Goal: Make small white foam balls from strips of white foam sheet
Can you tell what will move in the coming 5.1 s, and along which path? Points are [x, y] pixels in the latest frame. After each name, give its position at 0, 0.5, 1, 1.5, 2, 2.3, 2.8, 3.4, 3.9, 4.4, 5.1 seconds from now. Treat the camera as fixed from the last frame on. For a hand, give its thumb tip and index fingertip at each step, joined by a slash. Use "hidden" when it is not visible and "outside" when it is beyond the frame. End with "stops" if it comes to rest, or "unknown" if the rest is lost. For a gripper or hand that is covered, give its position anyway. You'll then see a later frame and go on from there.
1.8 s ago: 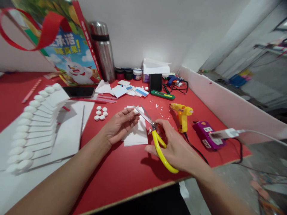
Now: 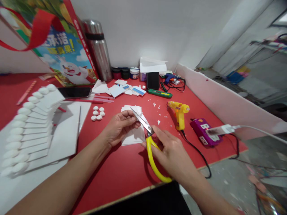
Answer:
scissors with yellow and red handles: [150, 135] [154, 136] [153, 135] [161, 137] [157, 135] [155, 134] [154, 134] [155, 137] [167, 135] [167, 132] [161, 134]
small white foam ball piece: [138, 118] [141, 121] [141, 121] [144, 120] [142, 119] [142, 120] [142, 121] [142, 120] [141, 118] [143, 121] [143, 121]
left hand: [140, 119]/[137, 116] [143, 122]/[141, 118] [144, 124]/[143, 120] [145, 122]/[142, 119] [142, 120]/[139, 116] [144, 120]/[139, 116] [143, 121]/[138, 116] [142, 121]/[139, 117] [140, 121]/[140, 114] [144, 123]/[142, 117] [143, 123]/[139, 114]
right hand: [146, 142]/[150, 127] [144, 148]/[154, 132] [140, 146]/[152, 135] [149, 140]/[154, 133] [142, 149]/[153, 134] [139, 148]/[153, 131] [143, 141]/[154, 132] [144, 142]/[154, 134] [154, 139]/[162, 130] [155, 136]/[162, 127] [148, 147]/[160, 125]

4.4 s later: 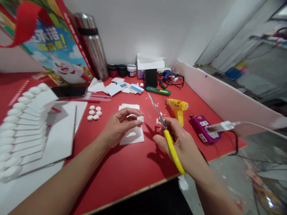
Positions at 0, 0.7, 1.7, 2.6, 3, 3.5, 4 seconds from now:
scissors with yellow and red handles: [166, 130] [159, 133] [160, 137] [159, 134] [158, 134] stops
right hand: [153, 135]/[160, 126] [147, 146]/[158, 124] [151, 141]/[159, 130] [147, 146]/[157, 127] [145, 147]/[156, 129] [146, 144]/[157, 129] [145, 145]/[156, 131]

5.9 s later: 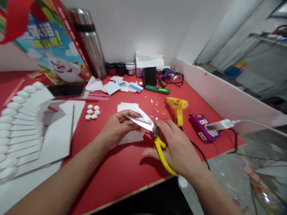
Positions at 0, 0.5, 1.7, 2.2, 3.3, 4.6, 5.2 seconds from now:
scissors with yellow and red handles: [157, 133] [158, 134] [155, 118] [152, 119] [154, 129] [150, 132] [159, 121]
small white foam ball piece: [140, 120] [140, 121] [131, 112] [134, 117] [136, 115] hidden [137, 118]
left hand: [143, 124]/[140, 119] [141, 123]/[139, 118] [132, 111]/[132, 113] [135, 116]/[133, 114] [135, 118]/[134, 114] [134, 120]/[134, 118] [135, 120]/[136, 114]
right hand: [143, 150]/[154, 126] [144, 148]/[155, 128] [153, 119]/[158, 118] [137, 108]/[143, 120] [146, 146]/[152, 123] [143, 145]/[150, 122] [158, 128]/[160, 118]

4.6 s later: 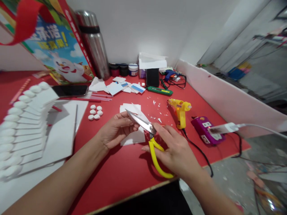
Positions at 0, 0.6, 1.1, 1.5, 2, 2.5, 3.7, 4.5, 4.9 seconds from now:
scissors with yellow and red handles: [153, 134] [161, 122] [154, 119] [159, 132] [154, 131] [152, 131] [155, 123] stops
small white foam ball piece: hidden [140, 120] [138, 116] [140, 117] hidden hidden [131, 109] stops
left hand: [137, 121]/[136, 120] [138, 121]/[138, 116] [137, 117]/[137, 112] [138, 121]/[138, 113] [140, 122]/[137, 115] [139, 120]/[137, 117] [132, 112]/[131, 106] [133, 111]/[132, 105] [133, 110]/[133, 106]
right hand: [145, 147]/[153, 124] [160, 130]/[163, 120] [155, 125]/[156, 117] [147, 144]/[157, 124] [144, 141]/[154, 122] [145, 139]/[152, 121] [131, 109]/[130, 109] stops

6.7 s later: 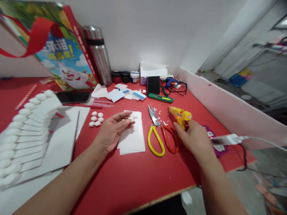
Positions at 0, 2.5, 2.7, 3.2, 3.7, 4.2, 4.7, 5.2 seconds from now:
yellow hot glue gun: [181, 116] [167, 133] [168, 133] [169, 133] [167, 132] [169, 132] [181, 126] [183, 121]
right hand: [175, 123]/[181, 127] [159, 138]/[159, 146] [159, 138]/[159, 146] [160, 138]/[161, 148] [158, 138]/[161, 150] [160, 138]/[160, 148] [171, 130]/[172, 140] [177, 130]/[185, 128]

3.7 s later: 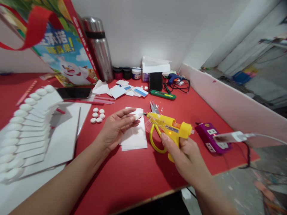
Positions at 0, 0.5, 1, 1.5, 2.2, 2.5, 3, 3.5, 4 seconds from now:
yellow hot glue gun: [171, 129] [172, 129] [185, 123] [187, 118] stops
left hand: [136, 117]/[135, 110] [136, 117]/[135, 110] [134, 117]/[134, 110] [134, 117]/[134, 109] [132, 114]/[131, 107] [134, 115]/[132, 108] [135, 115]/[133, 109] stops
right hand: [162, 135]/[164, 147] [163, 135]/[163, 145] [174, 127]/[175, 137] [180, 127]/[188, 126] [142, 117]/[136, 111] [144, 118]/[137, 113] [141, 117]/[139, 114] [141, 118]/[137, 115] [141, 121]/[135, 117]

